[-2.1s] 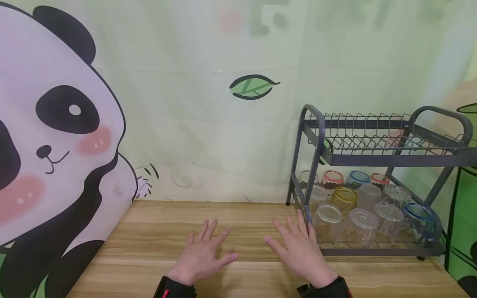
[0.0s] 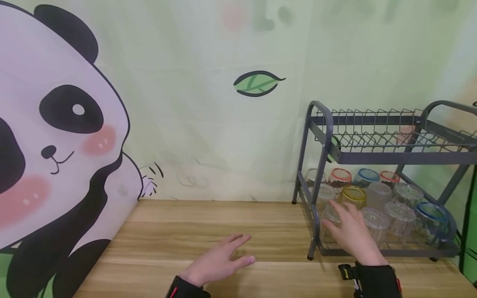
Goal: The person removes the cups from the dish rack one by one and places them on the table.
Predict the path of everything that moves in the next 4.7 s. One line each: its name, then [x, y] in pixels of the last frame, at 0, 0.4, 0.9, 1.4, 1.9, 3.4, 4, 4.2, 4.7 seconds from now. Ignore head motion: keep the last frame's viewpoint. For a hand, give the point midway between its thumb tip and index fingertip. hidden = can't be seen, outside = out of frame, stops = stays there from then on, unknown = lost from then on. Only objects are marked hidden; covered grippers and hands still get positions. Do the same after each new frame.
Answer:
clear glass tumbler: [332, 222] [332, 221] [337, 216] [333, 209] [319, 212] [270, 217] [266, 217] stops
left hand: [249, 239] [249, 239] [249, 236] [246, 231] [245, 221] [246, 203] [244, 201] [248, 202] [252, 205]
right hand: [316, 206] [319, 205] [329, 199] [330, 191] [318, 192] [277, 198] [273, 199] stops

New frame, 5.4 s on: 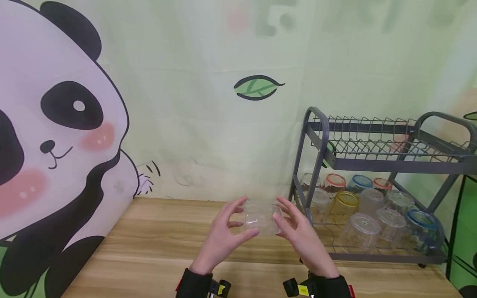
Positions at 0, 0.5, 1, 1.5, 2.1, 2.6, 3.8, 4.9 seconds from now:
clear glass tumbler: [262, 219] [251, 228] [230, 231] [212, 233] [192, 232] [180, 224] [160, 219] [157, 218]
left hand: [250, 207] [244, 217] [227, 217] [214, 218] [199, 218] [189, 211] [173, 207] unknown
right hand: [269, 200] [281, 204] [301, 211] [323, 208] [339, 209] [338, 212] stops

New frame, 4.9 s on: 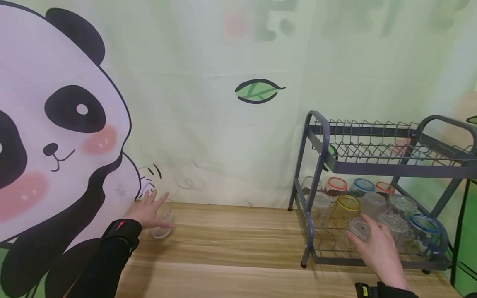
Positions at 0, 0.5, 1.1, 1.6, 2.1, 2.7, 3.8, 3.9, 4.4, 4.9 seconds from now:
clear faceted glass: [356, 233] [357, 233] [347, 227] [325, 222] [284, 222] [257, 229] [250, 231] [250, 230] [248, 231] [240, 233]
right hand: [342, 217] [344, 214] [335, 206] [322, 203] [287, 205] [266, 209] [260, 211] [260, 211] [259, 212] [272, 222]

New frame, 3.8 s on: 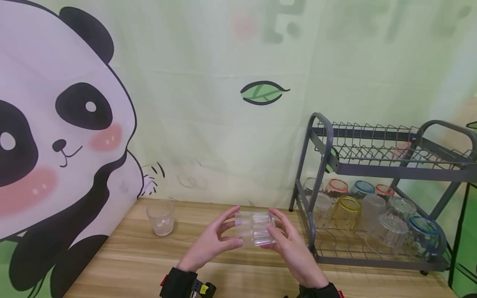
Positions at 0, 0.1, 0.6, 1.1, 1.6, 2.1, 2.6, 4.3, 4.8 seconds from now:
clear faceted glass: [254, 229] [254, 229] [252, 229] [244, 231] [228, 233] [216, 233] [209, 226] [193, 217] [190, 219]
left hand: [238, 216] [238, 216] [237, 216] [229, 218] [219, 219] [212, 219] [210, 214] [201, 208] [200, 208]
right hand: [263, 210] [263, 210] [262, 211] [275, 221] [304, 215] [332, 208] [348, 205] unknown

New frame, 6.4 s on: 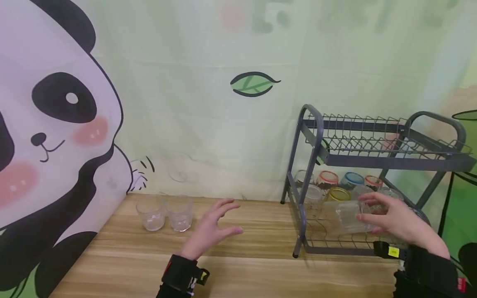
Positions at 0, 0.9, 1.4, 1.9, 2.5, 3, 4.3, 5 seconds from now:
clear faceted glass: [345, 217] [307, 235] [301, 232] [278, 230] [269, 227] [266, 226] [235, 220] [219, 214]
left hand: [239, 212] [244, 217] [249, 220] [251, 220] [249, 215] [250, 216] [228, 212] [219, 205]
right hand: [344, 202] [313, 221] [305, 219] [286, 217] [276, 214] [274, 214] [322, 201] [369, 193]

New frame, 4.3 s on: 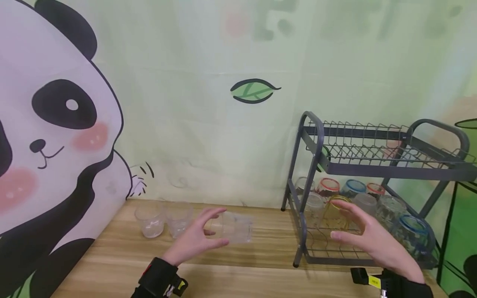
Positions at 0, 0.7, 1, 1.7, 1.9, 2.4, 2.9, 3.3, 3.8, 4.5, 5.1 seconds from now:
clear faceted glass: [233, 228] [217, 222] [212, 220] [205, 223] stops
blue tinted glass: [411, 234] [411, 234] [411, 234] [407, 234] [408, 235] [408, 235] [405, 234] [398, 224] [388, 215] [364, 215] [320, 217]
left hand: [227, 219] [218, 212] [217, 212] [215, 213] [214, 213] [214, 213] [216, 210] [221, 207] [230, 206] [257, 207] [274, 210]
right hand: [322, 209] [371, 201] [372, 202] [379, 212] [382, 215] [383, 215] [383, 214] [388, 206] [385, 194] [361, 198] [324, 201]

